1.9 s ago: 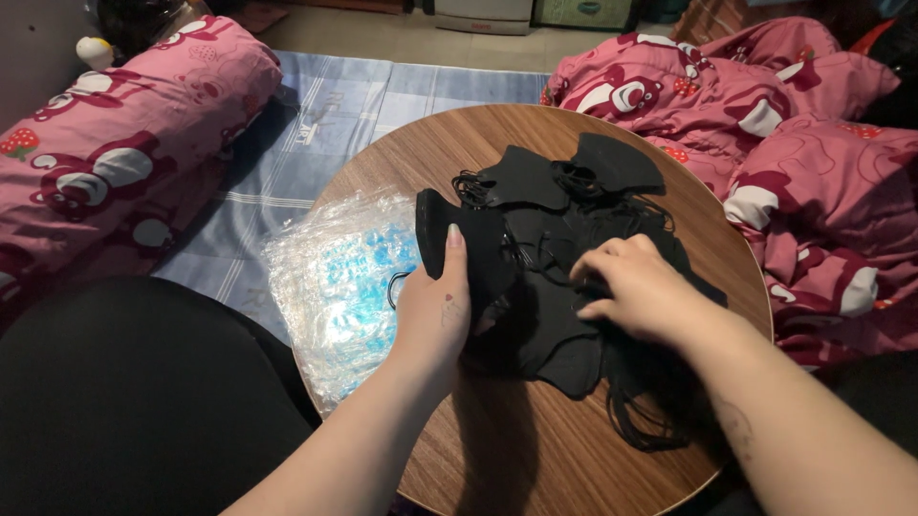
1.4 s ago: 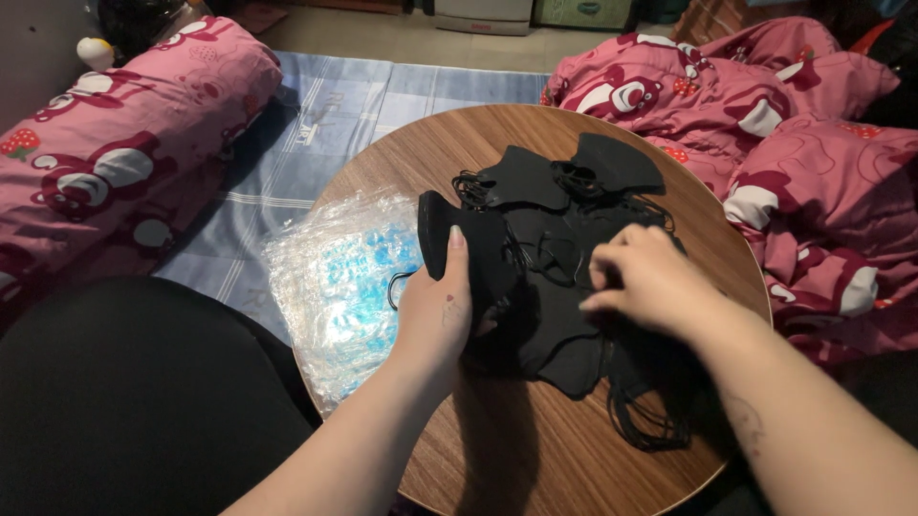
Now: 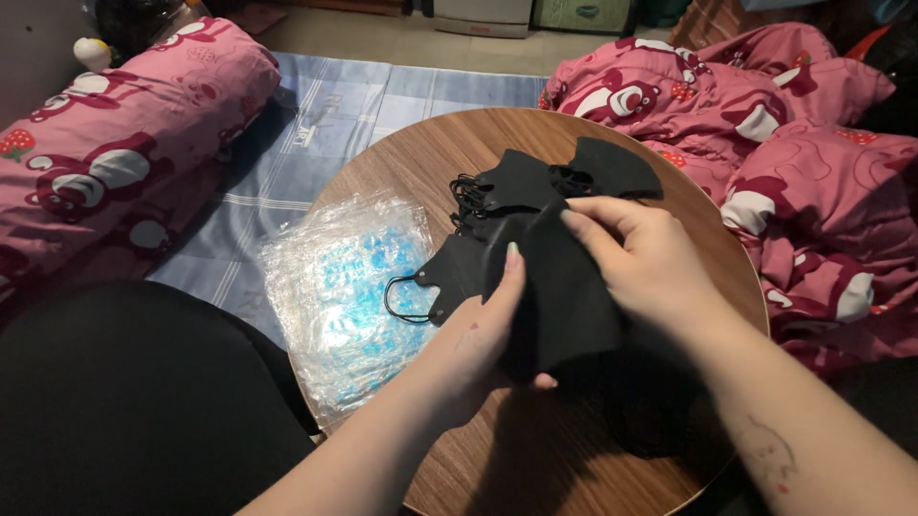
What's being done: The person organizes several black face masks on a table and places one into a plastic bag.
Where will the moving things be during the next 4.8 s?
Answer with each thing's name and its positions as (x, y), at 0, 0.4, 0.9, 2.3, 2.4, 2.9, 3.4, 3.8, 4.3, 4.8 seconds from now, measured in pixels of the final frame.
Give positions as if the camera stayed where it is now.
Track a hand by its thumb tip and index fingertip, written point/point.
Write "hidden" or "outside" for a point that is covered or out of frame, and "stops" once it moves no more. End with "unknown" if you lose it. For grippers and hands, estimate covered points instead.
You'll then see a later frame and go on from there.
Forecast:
stack of black face masks: (509, 284) (523, 290) (541, 299) (531, 289) (529, 289) (526, 279) stops
black face mask: (569, 287) (561, 294) (558, 302) hidden hidden hidden hidden hidden hidden hidden
left hand: (518, 244)/(566, 301) (537, 249)/(578, 295) (558, 277)/(573, 293) (524, 322)/(531, 325) (524, 317)/(528, 316) (525, 316)/(525, 303) (531, 304)/(526, 305) (529, 304)/(528, 305) stops
right hand: (569, 219)/(559, 214) (551, 226)/(551, 228) (541, 239)/(537, 224) (503, 267)/(536, 204) (497, 264)/(529, 221) (500, 262)/(511, 224) (505, 263)/(510, 218) stops

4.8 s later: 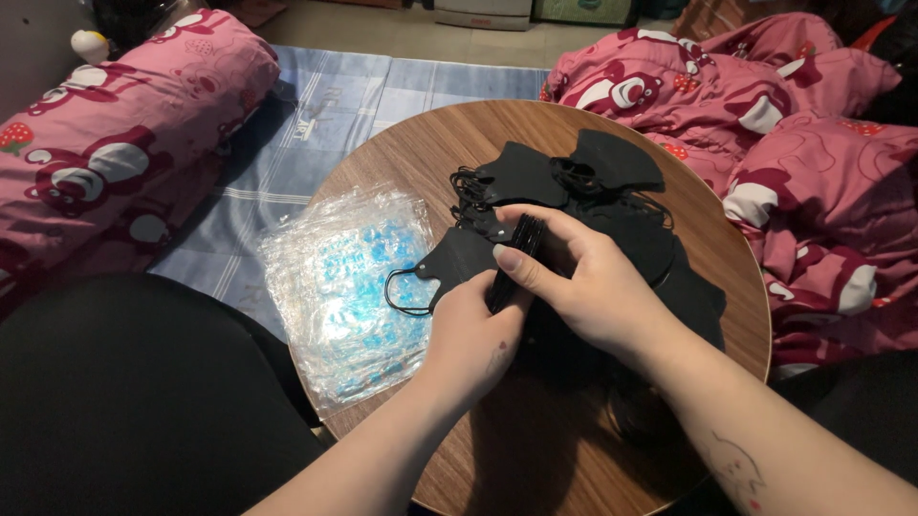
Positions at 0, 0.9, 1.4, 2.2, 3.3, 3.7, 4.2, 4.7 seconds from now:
stack of black face masks: (519, 267) (515, 273) (482, 263) (480, 259) (500, 266) (519, 278) (537, 287) (540, 290)
black face mask: hidden (622, 243) (622, 243) (618, 241) (562, 264) (550, 279) (548, 289) (549, 292)
left hand: (526, 288)/(526, 299) (518, 296)/(525, 315) (490, 235)/(500, 276) (485, 237)/(503, 268) (529, 220)/(522, 270) (550, 225)/(540, 271) (561, 243)/(549, 279) (558, 251)/(543, 288)
right hand: (501, 254)/(507, 208) (490, 251)/(494, 215) (610, 262)/(621, 225) (634, 219)/(643, 221) (552, 218)/(561, 187) (541, 225)/(538, 205) (535, 232)/(523, 213) (537, 234)/(525, 214)

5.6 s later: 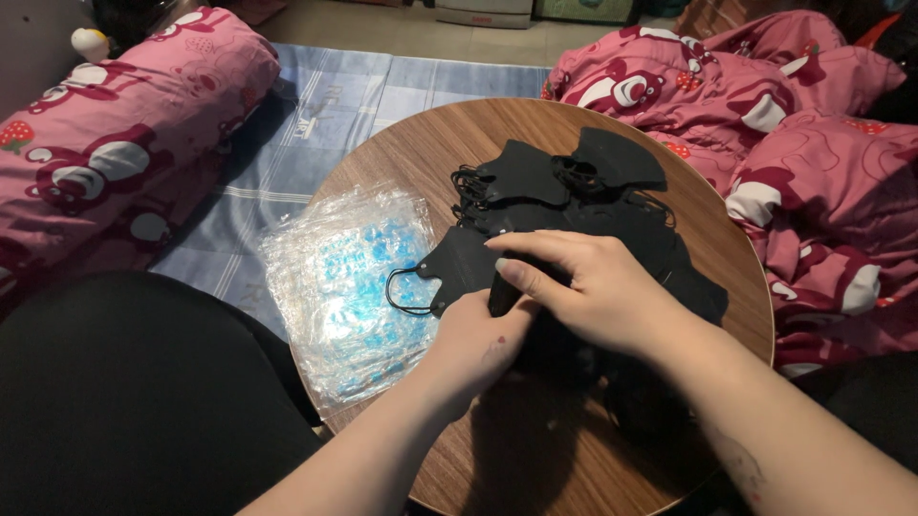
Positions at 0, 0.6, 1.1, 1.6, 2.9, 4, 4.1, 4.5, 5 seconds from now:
stack of black face masks: (528, 294) (521, 284) (515, 263) (547, 261) (544, 270) (531, 229) (532, 237) (542, 254) (559, 254)
clear plastic bag: (354, 287) (354, 287) (354, 287) (354, 287) (375, 292) (411, 258) (415, 255) (435, 234) (478, 193)
left hand: (540, 286)/(533, 325) (528, 247)/(519, 299) (516, 238)/(507, 280) (504, 244)/(474, 291) (336, 283)/(329, 298) (482, 240)/(475, 254) (486, 235)/(486, 252) (423, 220)/(449, 222) (387, 178)/(420, 171)
right hand: (507, 261)/(487, 244) (545, 274)/(536, 240) (560, 291)/(558, 243) (561, 233)/(554, 241) (568, 238)/(561, 246) (567, 204)/(523, 220) (561, 210)/(532, 227) (560, 213)/(557, 242) (579, 215)/(579, 238)

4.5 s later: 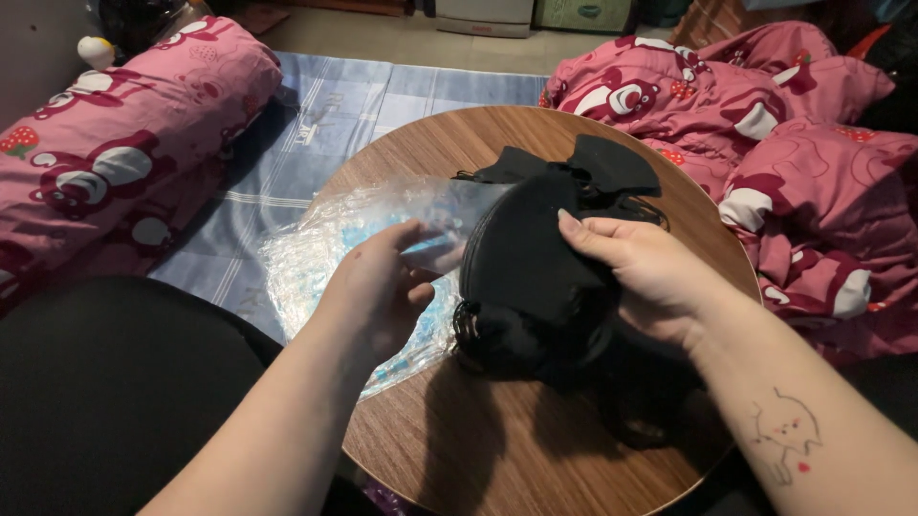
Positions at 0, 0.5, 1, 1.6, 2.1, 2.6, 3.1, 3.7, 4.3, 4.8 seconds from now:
stack of black face masks: (536, 258) (552, 258) (528, 290) (524, 298) (556, 281) (538, 253) (552, 240) (536, 269) (477, 202) (588, 237)
clear plastic bag: (430, 236) (471, 197) (513, 199) (528, 219) (488, 192) (495, 215) (554, 241) (577, 275) (499, 186) (588, 221)
left hand: (419, 223)/(446, 226) (384, 182)/(417, 176) (475, 236)/(505, 213) (491, 248)/(518, 251) (536, 285)/(561, 233) (539, 277)/(559, 223) (618, 368)/(641, 308) (493, 231)/(496, 273) (428, 199)/(447, 212) (498, 222)/(524, 241)
right hand: (554, 217)/(551, 246) (572, 220)/(573, 242) (551, 278)/(526, 243) (540, 290)/(526, 264) (576, 223)/(574, 223) (542, 261)/(525, 247) (558, 256)/(563, 242) (533, 269)/(535, 262) (659, 155)/(594, 224) (633, 181)/(612, 181)

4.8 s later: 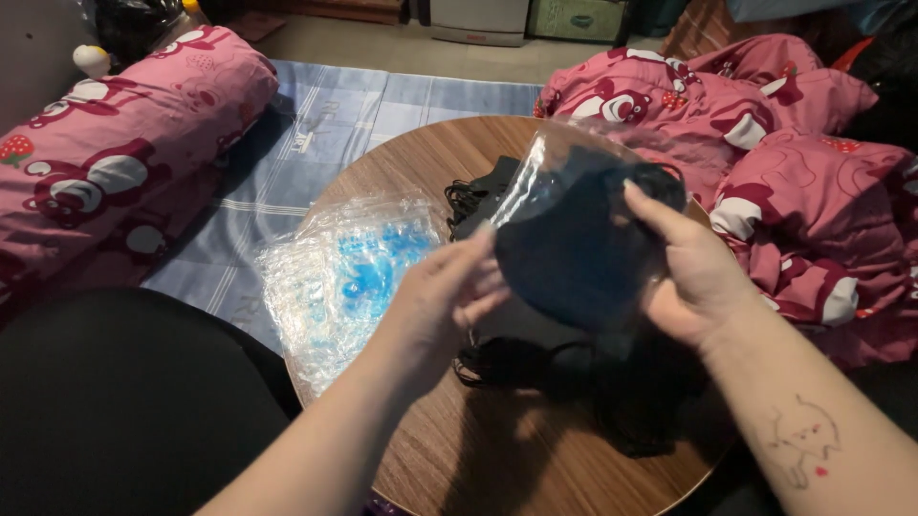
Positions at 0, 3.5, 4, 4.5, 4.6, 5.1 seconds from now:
left hand: (493, 232)/(519, 251) (450, 257)/(471, 259) (448, 257)/(480, 264) (464, 271)/(480, 277) (465, 273)/(483, 282) (481, 277)/(496, 286)
right hand: (625, 191)/(604, 191) outside unknown

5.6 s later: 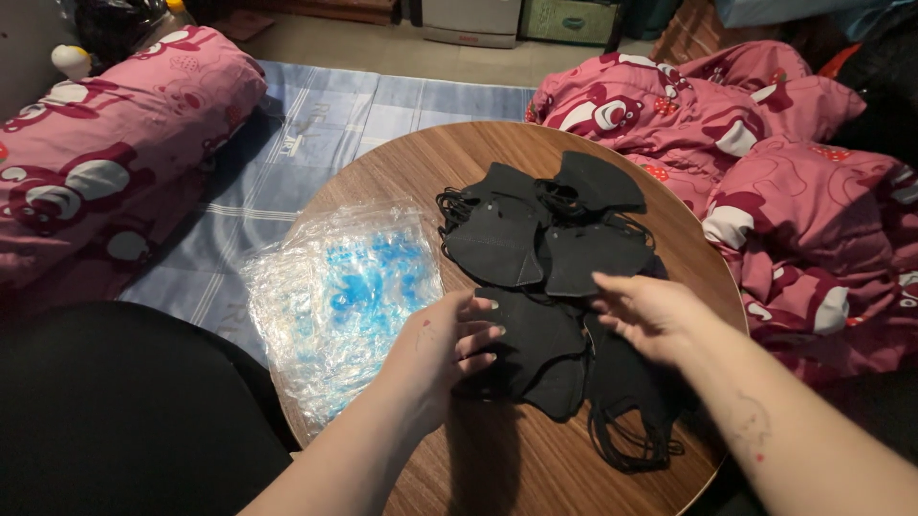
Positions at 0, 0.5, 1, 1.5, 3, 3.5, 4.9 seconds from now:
black face mask: (597, 258) (607, 215) (564, 359) (503, 317) (499, 309) (501, 309) (496, 286)
black face mask: hidden hidden (612, 263) (612, 263) (606, 291) (577, 302) (546, 308)
left hand: (472, 294)/(488, 307) (455, 283)/(480, 298) (583, 380)/(582, 399) (508, 296)/(518, 335) (500, 292)/(518, 325) (519, 305)/(529, 345) (515, 268)/(567, 294)
right hand: (596, 279)/(612, 284) (637, 216)/(651, 193) (547, 355)/(539, 335) (636, 348)/(651, 318) (625, 251)/(550, 235) (584, 258)/(518, 248) (550, 260)/(550, 235)

